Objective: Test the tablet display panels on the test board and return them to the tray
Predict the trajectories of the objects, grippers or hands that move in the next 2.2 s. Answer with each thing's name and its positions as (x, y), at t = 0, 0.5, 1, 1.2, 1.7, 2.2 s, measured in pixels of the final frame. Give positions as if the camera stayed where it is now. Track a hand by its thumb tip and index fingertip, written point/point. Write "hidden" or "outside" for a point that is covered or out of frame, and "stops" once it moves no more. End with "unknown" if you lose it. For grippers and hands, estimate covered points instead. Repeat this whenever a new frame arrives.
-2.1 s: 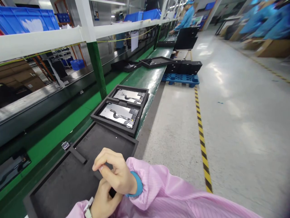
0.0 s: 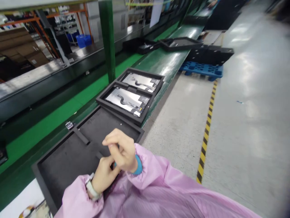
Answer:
left hand: (122, 160)/(121, 166) (126, 162)/(131, 159) (128, 156)/(126, 162) (126, 156)/(127, 163) (119, 157)/(121, 158) (119, 157)/(123, 152)
right hand: (111, 140)/(104, 146) (119, 122)/(118, 122) (117, 123)/(118, 121) (115, 125)/(116, 123) (117, 120)/(115, 121) (118, 119)/(117, 120)

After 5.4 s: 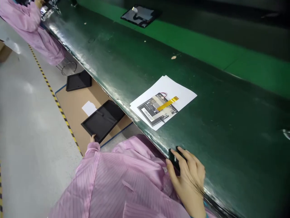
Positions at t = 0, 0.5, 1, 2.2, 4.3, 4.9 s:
black foam tray with display panels: hidden hidden hidden hidden (257, 187) (265, 182)

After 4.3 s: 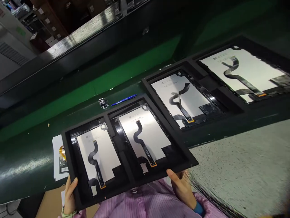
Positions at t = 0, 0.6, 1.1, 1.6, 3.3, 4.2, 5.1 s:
black foam tray with display panels: (121, 149) (125, 140) (124, 138) (122, 140) (118, 138) stops
tablet display panel with flex cable: (144, 137) (146, 133) (139, 134) (138, 138) (137, 134) stops
blue pen: (124, 100) (124, 100) hidden hidden hidden (118, 105) (118, 102)
left hand: (77, 176)/(76, 170) (80, 160)/(78, 152) (81, 161)/(80, 152) (81, 161)/(81, 152) (129, 181)/(126, 168) (117, 175)/(120, 169) (118, 173)/(120, 167)
right hand: (165, 168)/(167, 155) (163, 162)/(169, 155) (144, 139)/(144, 135) (138, 99)/(139, 106) unknown

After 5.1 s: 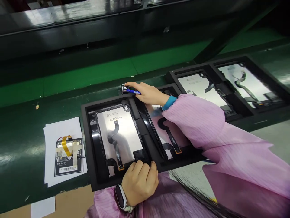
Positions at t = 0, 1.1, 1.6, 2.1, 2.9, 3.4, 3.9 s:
blue pen: (133, 91) (214, 215) (176, 190) (152, 175) (234, 150) (233, 149) (229, 191)
blue pen cap: (129, 91) (168, 211) (118, 178) (111, 162) (106, 161) (108, 160) hidden
left hand: (154, 171)/(154, 163) outside/(161, 209) (115, 188)/(121, 171) (111, 167)/(113, 154) (112, 161)/(104, 155) (113, 162)/(106, 153) (140, 141)/(147, 141)
right hand: (138, 96)/(125, 84) (170, 206)/(180, 210) unknown

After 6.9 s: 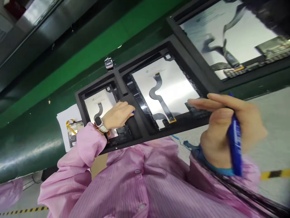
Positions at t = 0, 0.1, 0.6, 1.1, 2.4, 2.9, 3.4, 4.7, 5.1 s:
tablet display panel with flex cable: (164, 91) (164, 91) (154, 92) (157, 91) (134, 105) (136, 102) (139, 99) (134, 106) (149, 99)
blue pen: (235, 138) (214, 118) (192, 103) (208, 95) (211, 107) (183, 107) (229, 98) hidden (189, 88)
blue pen cap: (133, 113) (133, 110) hidden hidden (117, 115) (120, 113) (124, 112) hidden hidden
left hand: (133, 114)/(132, 114) (133, 112)/(133, 112) (135, 110)/(138, 110) (137, 112)/(138, 112) (122, 112)/(121, 106) unknown
right hand: (211, 109)/(202, 100) (201, 102)/(195, 98) (179, 96)/(186, 90) (187, 90)/(200, 86) (197, 90)/(172, 90) (158, 107)/(168, 116) (186, 94)/(185, 102) unknown

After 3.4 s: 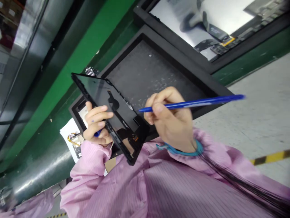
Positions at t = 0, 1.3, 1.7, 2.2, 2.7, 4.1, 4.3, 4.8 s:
tablet display panel with flex cable: (113, 114) (108, 123) (125, 110) (123, 110) (145, 94) (128, 112) stops
blue pen: (191, 104) hidden (165, 87) (147, 88) (220, 87) hidden hidden hidden
left hand: (100, 126)/(104, 118) (116, 140)/(126, 118) (141, 126)/(138, 112) (136, 128)/(139, 109) (176, 89)/(165, 84) (78, 154)/(71, 149) (85, 153)/(76, 148) (74, 136)/(77, 133)

